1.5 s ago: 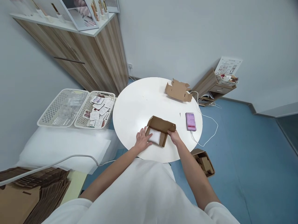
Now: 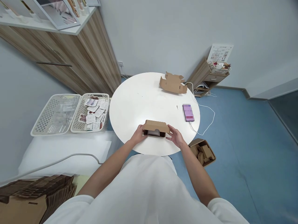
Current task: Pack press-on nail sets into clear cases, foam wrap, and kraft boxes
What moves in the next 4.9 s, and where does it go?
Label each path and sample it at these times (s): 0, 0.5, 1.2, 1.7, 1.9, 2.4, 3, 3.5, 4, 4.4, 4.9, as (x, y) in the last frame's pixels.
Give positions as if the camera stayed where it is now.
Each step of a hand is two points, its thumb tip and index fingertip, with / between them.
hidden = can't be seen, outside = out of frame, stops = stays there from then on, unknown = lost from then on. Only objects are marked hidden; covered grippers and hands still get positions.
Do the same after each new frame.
small kraft mailer box: (156, 129) (155, 131) (156, 131) (157, 126) (155, 122) (154, 121) (155, 124) (154, 123) (159, 132) (161, 138) (155, 139)
left hand: (147, 136)/(147, 126) (147, 141)/(143, 126) (146, 138)/(147, 130) (148, 130)/(148, 129) (146, 124)/(146, 123) (146, 123)/(145, 117) (145, 124)/(146, 119) (144, 123)/(144, 121) (148, 140)/(148, 134) (151, 141)/(148, 133) (152, 140)/(148, 133)
right hand: (172, 129)/(168, 125) (166, 132)/(167, 128) (164, 141)/(165, 134) (168, 128)/(167, 125) (167, 123)/(165, 120) (166, 119)/(163, 121) (167, 125)/(163, 122) (165, 125)/(164, 124) (166, 139)/(168, 134) (166, 142)/(170, 136) (167, 141)/(168, 137)

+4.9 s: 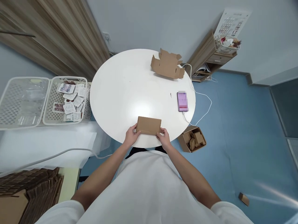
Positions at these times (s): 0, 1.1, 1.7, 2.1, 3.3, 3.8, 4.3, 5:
small kraft mailer box: (149, 126) (197, 145) stops
left hand: (141, 131)/(138, 123) (219, 152)/(219, 145) (195, 146)/(193, 140) (147, 145)/(146, 136) (89, 144)/(89, 137) (60, 117)/(56, 113) (68, 110)/(66, 105) (59, 107)/(50, 104)
right hand: (158, 132)/(160, 128) (229, 166)/(234, 168) (204, 154)/(206, 150) (176, 137)/(178, 129) (128, 125)/(128, 123) (82, 111)/(84, 108) (72, 108)/(70, 102) (71, 106)/(73, 100)

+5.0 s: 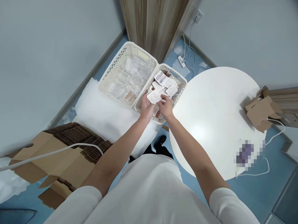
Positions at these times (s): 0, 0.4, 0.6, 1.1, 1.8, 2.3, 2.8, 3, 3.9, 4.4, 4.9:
card of blue press-on nails: (155, 96) (173, 119) (194, 144) (232, 179) (231, 183) (226, 183) (227, 179) (227, 176) (204, 154) (184, 131) (181, 130)
left hand: (156, 104)/(147, 93) (172, 127)/(167, 113) (191, 148)/(192, 135) (225, 188)/(229, 180) (235, 190)/(228, 180) (228, 184)/(223, 180) (225, 188)/(230, 168) (223, 183)/(231, 168) (197, 158)/(203, 146) (177, 134)/(183, 123) (177, 135)/(178, 121)
right hand: (159, 103)/(161, 95) (178, 126)/(178, 119) (200, 150)/(197, 145) (235, 186)/(229, 180) (232, 193)/(232, 186) (223, 192)/(235, 180) (225, 188)/(232, 174) (227, 185)/(233, 171) (209, 160)/(209, 150) (187, 138)/(190, 128) (183, 138)/(188, 129)

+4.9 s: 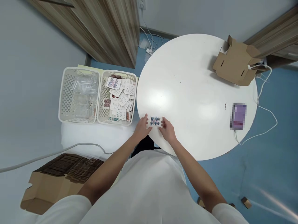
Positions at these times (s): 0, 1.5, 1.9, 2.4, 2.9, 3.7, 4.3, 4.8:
card of blue press-on nails: (155, 121) (150, 110) stops
left hand: (152, 128)/(148, 114) (151, 133)/(147, 121) (162, 153)/(159, 143) (155, 177)/(151, 166) (123, 191)/(121, 179) (89, 159)/(88, 150) (77, 117)/(73, 109) (83, 114)/(79, 107)
right hand: (161, 128)/(162, 117) (169, 141)/(170, 132) (183, 154)/(180, 146) (170, 168)/(166, 159) (143, 173)/(142, 162) (102, 142)/(104, 134) (84, 114)/(82, 108) (82, 110)/(83, 106)

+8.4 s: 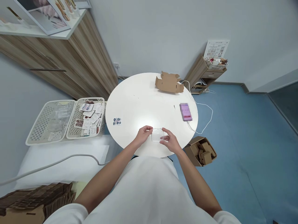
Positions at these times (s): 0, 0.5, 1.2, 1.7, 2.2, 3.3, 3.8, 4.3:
clear hinged plastic case: (158, 134) (161, 128) (163, 127) (166, 124) (162, 127) (159, 130) stops
left hand: (153, 130)/(153, 129) (159, 135)/(156, 121) (163, 135)/(159, 121) (162, 136)/(160, 126) (160, 135)/(157, 131) (158, 139)/(155, 134) stops
right hand: (161, 142)/(162, 129) (166, 135)/(165, 123) (169, 135)/(168, 126) (171, 121)/(169, 122) (170, 131)/(169, 126) (165, 138)/(164, 134) stops

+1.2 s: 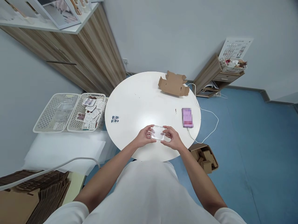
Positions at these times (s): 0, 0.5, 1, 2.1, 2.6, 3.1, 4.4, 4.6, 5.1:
left hand: (156, 142)/(155, 127) (156, 143)/(155, 131) (154, 141)/(152, 135) (153, 143)/(151, 137) (152, 142)/(151, 137) (152, 142)/(149, 137) (114, 124)/(114, 115) (114, 124)/(114, 116) (116, 127)/(115, 117)
right hand: (162, 143)/(163, 133) (167, 128)/(166, 128) (165, 138)/(165, 132) (161, 143)/(161, 138) (162, 143)/(161, 138) (162, 143)/(162, 138) (118, 124)/(123, 115) (120, 125)/(122, 116) (120, 129)/(122, 118)

